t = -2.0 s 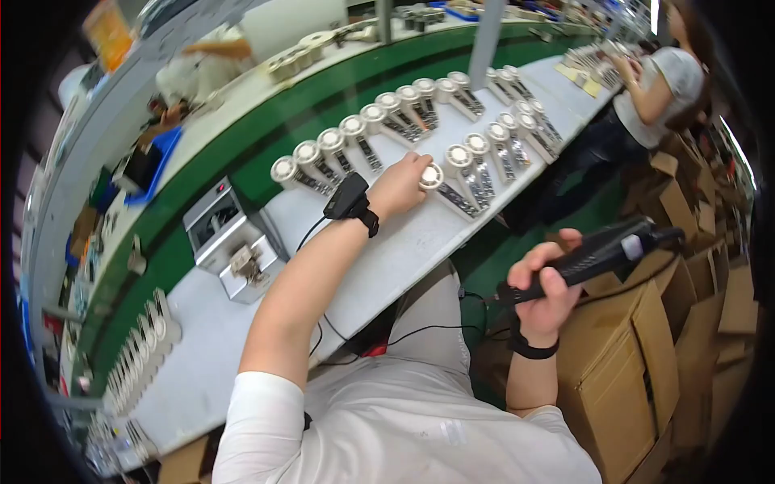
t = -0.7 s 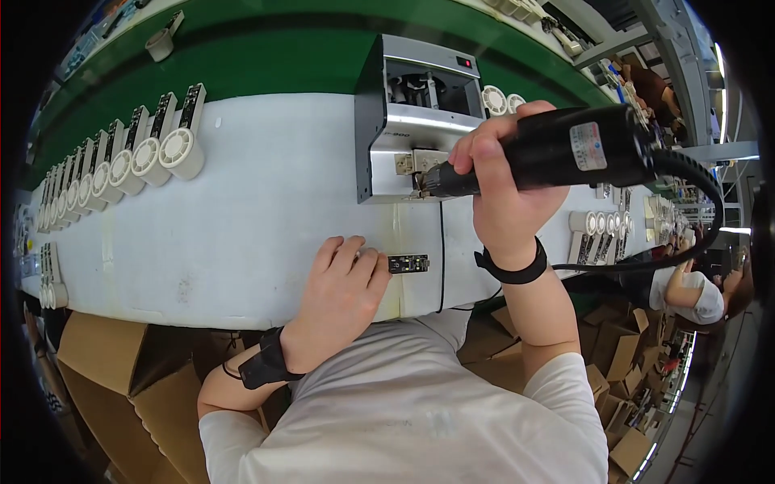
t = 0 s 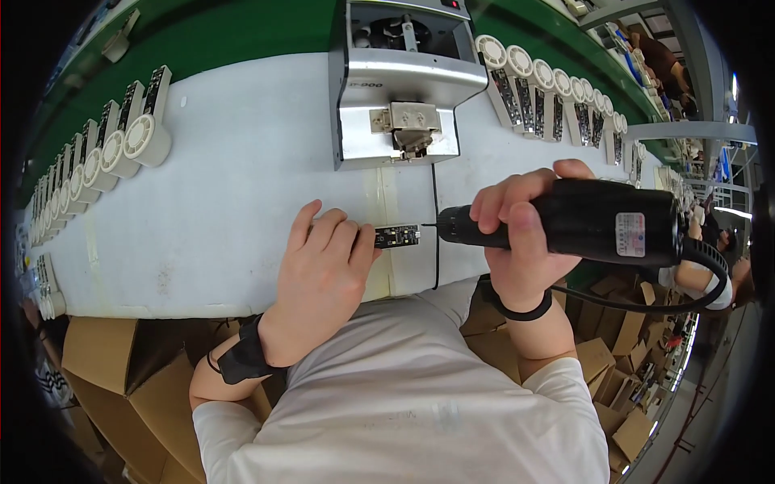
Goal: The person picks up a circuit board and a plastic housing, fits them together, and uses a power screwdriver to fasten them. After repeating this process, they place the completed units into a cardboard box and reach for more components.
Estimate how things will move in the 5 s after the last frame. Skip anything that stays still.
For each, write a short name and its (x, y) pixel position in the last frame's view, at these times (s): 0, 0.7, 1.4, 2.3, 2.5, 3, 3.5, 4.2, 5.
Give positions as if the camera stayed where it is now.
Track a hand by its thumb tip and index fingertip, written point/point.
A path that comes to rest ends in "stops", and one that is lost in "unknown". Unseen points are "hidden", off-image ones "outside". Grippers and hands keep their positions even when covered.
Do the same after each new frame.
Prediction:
black power screwdriver: (563, 224) (551, 219) (537, 213) (557, 247) (553, 259) (543, 264) (540, 253) (562, 156) (519, 219)
left hand: (371, 256)/(369, 229) (371, 255)/(368, 229) (371, 254)/(367, 230) (333, 261)/(305, 210) (334, 261)/(306, 211) (335, 262)/(307, 214) (341, 260)/(311, 212) (360, 261)/(336, 208) (356, 262)/(335, 205)
right hand: (515, 208)/(561, 153) (499, 208)/(543, 160) (468, 202)/(506, 166) (510, 229)/(560, 171) (508, 251)/(553, 194) (493, 247)/(533, 212) (474, 238)/(516, 195) (475, 144)/(516, 89) (408, 216)/(447, 165)

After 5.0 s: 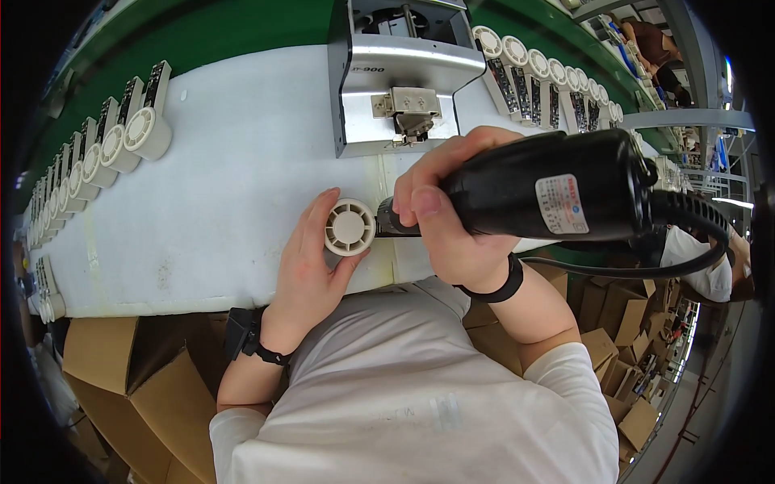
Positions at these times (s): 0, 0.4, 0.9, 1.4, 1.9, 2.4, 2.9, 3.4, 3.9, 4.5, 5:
black power screwdriver: (521, 190) (517, 168) (550, 73) (535, 242) (521, 235) (495, 242) (588, 187) (536, 206) (542, 210) (536, 213) (529, 209)
white housing with circuit board: (377, 226) (378, 225) (383, 228) (380, 224) (383, 224) (386, 223) (152, 283) (48, 291) (48, 279) (58, 289) (58, 289)
left hand: (358, 249)/(336, 191) (359, 247)/(336, 192) (360, 247)/(336, 194) (362, 246)/(337, 192) (364, 246)/(340, 192) (371, 244)/(343, 194) (178, 276)/(130, 260) (58, 275)/(57, 303) (58, 275)/(48, 286) unknown
right hand: (410, 192)/(448, 138) (426, 174)/(456, 116) (476, 53)/(509, 13) (452, 229)/(511, 155) (439, 231)/(491, 165) (431, 226)/(475, 194) (613, 167)/(604, 156) (550, 186)/(546, 189) (555, 188)/(550, 193) (548, 194)/(541, 193) (540, 195)/(534, 188)

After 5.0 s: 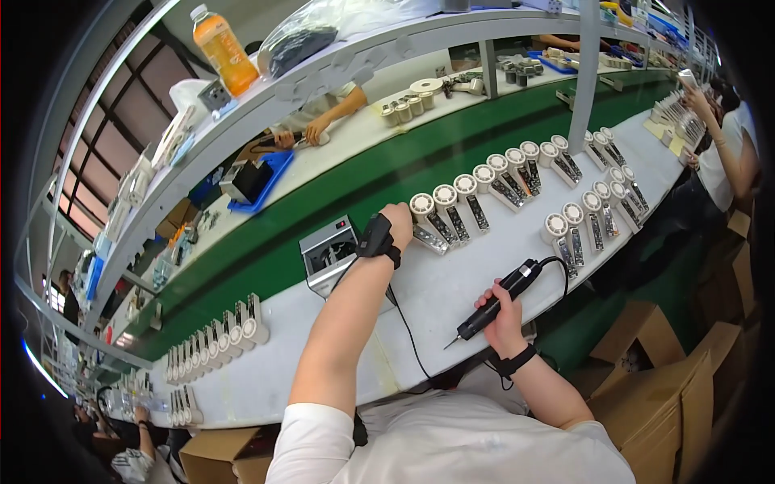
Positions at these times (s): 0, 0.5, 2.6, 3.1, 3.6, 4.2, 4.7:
black power screwdriver: (498, 300) (534, 283) (396, 295) (387, 309) (389, 327) (399, 333) (403, 312)
white housing with circuit board: (414, 231) (390, 338) (368, 350) (358, 351) stops
left hand: (401, 226)/(399, 212) (381, 354)/(363, 323) (379, 358)/(377, 347) (389, 354)/(381, 337) (400, 361)/(395, 353) (405, 370)/(396, 362) (388, 358)/(384, 346)
right hand: (496, 285)/(496, 282) (524, 272)/(525, 255) (379, 305)/(383, 276) (373, 311)/(385, 274) (378, 335)/(387, 293) (384, 346)/(391, 306) (385, 318)/(393, 284)

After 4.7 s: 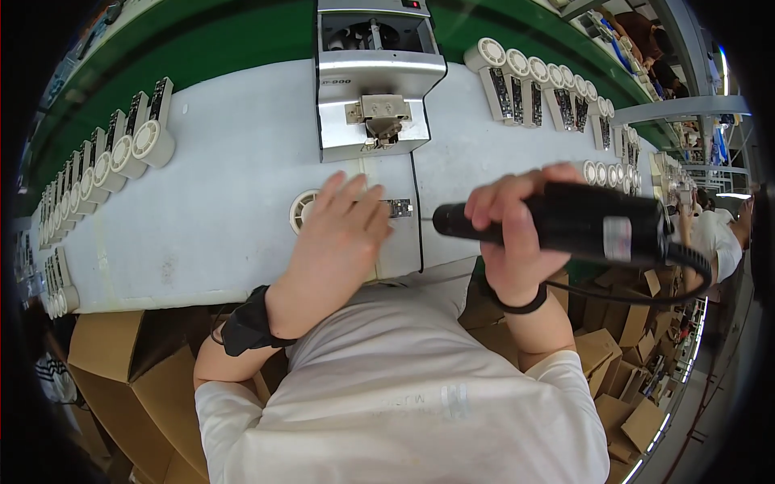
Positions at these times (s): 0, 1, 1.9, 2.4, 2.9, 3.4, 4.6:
black power screwdriver: (555, 223) (510, 171) (475, 50) (518, 203) (511, 207) (513, 170) (455, 155)
left hand: (389, 237)/(389, 218) (368, 227)/(373, 209) (329, 240)/(296, 190) unknown
right hand: (501, 208)/(545, 163) (449, 162)/(476, 144) (410, 64)/(432, 25) (469, 194)/(505, 143) (461, 193)/(493, 159) (475, 162)/(499, 120) (364, 167)/(395, 92)

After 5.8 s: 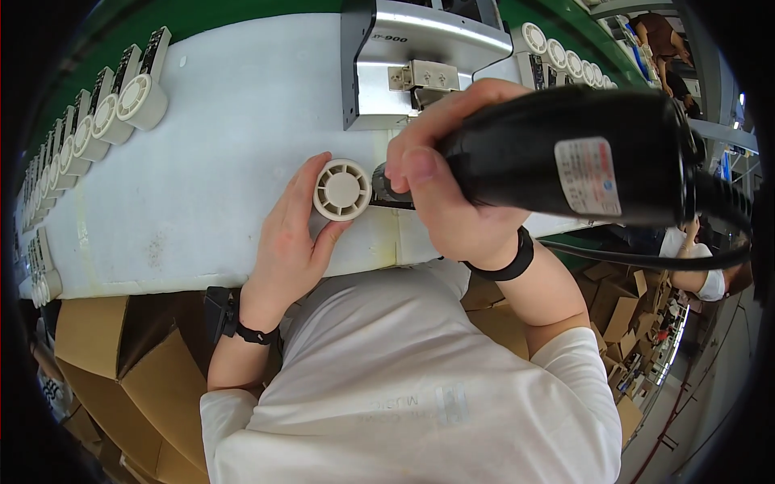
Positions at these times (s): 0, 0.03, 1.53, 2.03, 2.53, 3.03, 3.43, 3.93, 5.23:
black power screwdriver: (539, 155) (539, 149) (551, 219) (540, 204) (534, 204) (553, 235) (563, 290) (542, 225) (596, 266)
white housing with circuit board: (371, 194) (371, 194) (375, 190) (377, 189) (377, 189) (376, 192) (377, 192) (378, 192) (307, 222)
left hand: (342, 219)/(323, 156) (341, 218)/(322, 156) (347, 217)/(326, 157) (349, 218)/(330, 155) (349, 218)/(328, 156) (358, 223)/(344, 171) (382, 240)/(384, 230) (359, 222)/(337, 168) (270, 265)/(254, 205)
right hand: (411, 147)/(444, 85) (406, 149)/(434, 87) (451, 202)/(507, 120) (440, 193)/(495, 113) (440, 195)/(493, 116) (496, 224)/(557, 134) (538, 304)/(604, 193) (465, 208)/(536, 141) (592, 253)/(623, 178)

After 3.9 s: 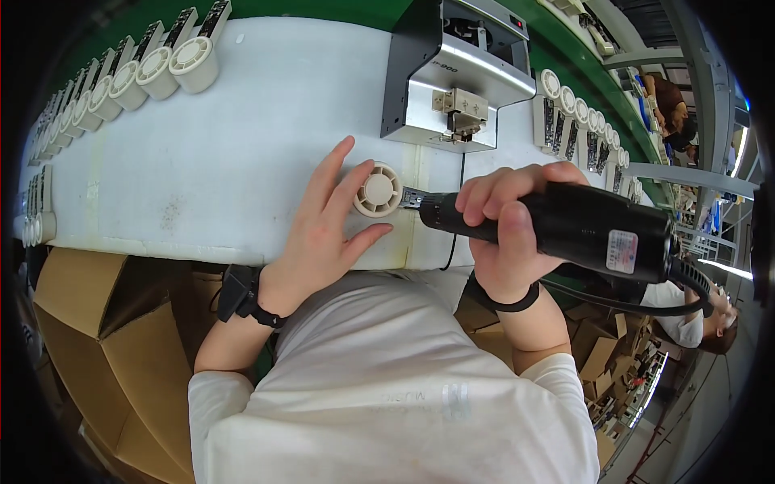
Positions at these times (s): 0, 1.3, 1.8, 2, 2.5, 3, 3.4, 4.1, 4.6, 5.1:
black power screwdriver: (551, 225) (589, 263) (589, 242) (592, 254) (582, 274) (576, 302) (586, 311) (627, 168) (584, 109) (584, 200)
white housing with circuit board: (403, 196) (335, 212) (53, 196) (57, 191) (56, 198) (55, 208) stops
white housing with circuit board: (547, 104) (547, 104) (547, 104) (547, 104) (547, 104) (531, 95) (550, 130) (392, 186) stops
left hand: (383, 221)/(376, 167) (294, 245)/(293, 185) (60, 211)/(48, 217) (63, 200)/(48, 209) unknown
right hand: (493, 207)/(552, 162) (587, 249)/(613, 195) (588, 230)/(606, 187) (592, 242)/(610, 206) (574, 263)/(585, 245) (572, 295)/(580, 278) (589, 302)/(598, 283) (594, 141)/(620, 121) (533, 87)/(558, 67) (554, 175)/(584, 151)

